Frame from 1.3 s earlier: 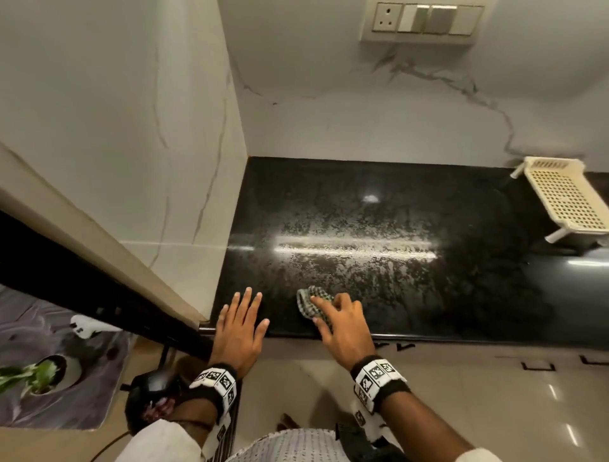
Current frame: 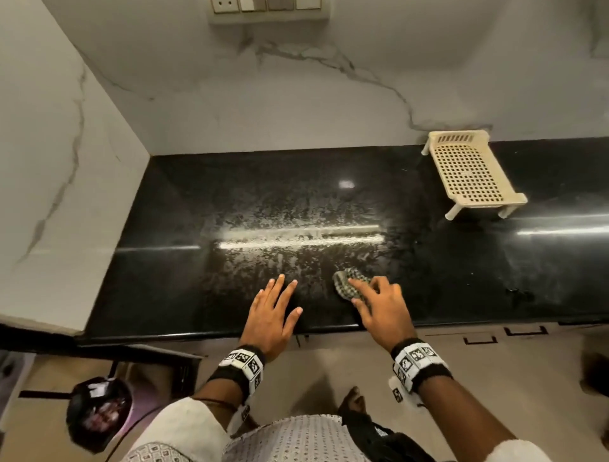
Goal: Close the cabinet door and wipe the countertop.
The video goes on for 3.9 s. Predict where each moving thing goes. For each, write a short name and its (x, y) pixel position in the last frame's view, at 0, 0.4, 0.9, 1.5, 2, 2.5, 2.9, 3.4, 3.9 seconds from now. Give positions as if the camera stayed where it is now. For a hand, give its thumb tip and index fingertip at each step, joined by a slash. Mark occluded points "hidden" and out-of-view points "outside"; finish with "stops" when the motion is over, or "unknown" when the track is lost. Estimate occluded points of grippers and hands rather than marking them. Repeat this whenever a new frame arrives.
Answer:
green checkered cloth: (350, 283) (391, 292) (427, 296) (438, 254) (462, 277) (489, 266) (500, 230) (525, 237) (528, 286)
left hand: (297, 308)/(294, 281) (341, 308)/(336, 284) (363, 295)/(349, 271) (408, 291)/(386, 269) (411, 291)/(386, 269) (410, 292)/(385, 270) (410, 291)/(387, 270) (411, 291)/(395, 269) (410, 291)/(394, 269)
right hand: (357, 299)/(353, 281) (405, 308)/(395, 289) (442, 310)/(430, 292) (452, 270)/(438, 261) (481, 286)/(463, 274) (515, 273)/(494, 262) (519, 239)/(502, 228) (547, 245)/(529, 236) (550, 297)/(534, 284)

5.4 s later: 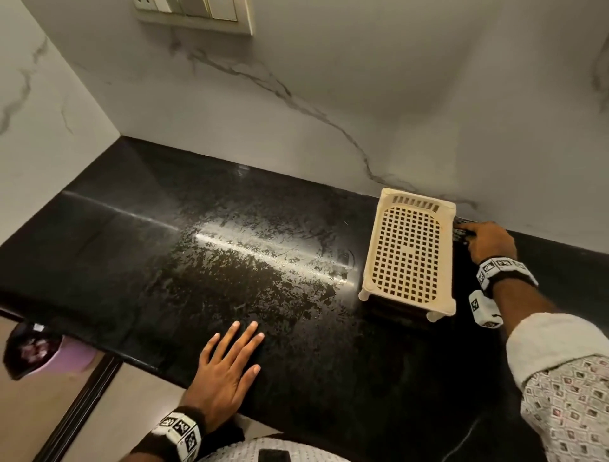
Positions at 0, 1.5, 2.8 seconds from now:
green checkered cloth: (461, 231) (435, 328) (388, 258)
left hand: (253, 368)/(259, 336) (254, 367)/(261, 337) (240, 366)/(253, 342)
right hand: (471, 236)/(460, 227) (443, 351)/(442, 328) (350, 285)/(360, 289)

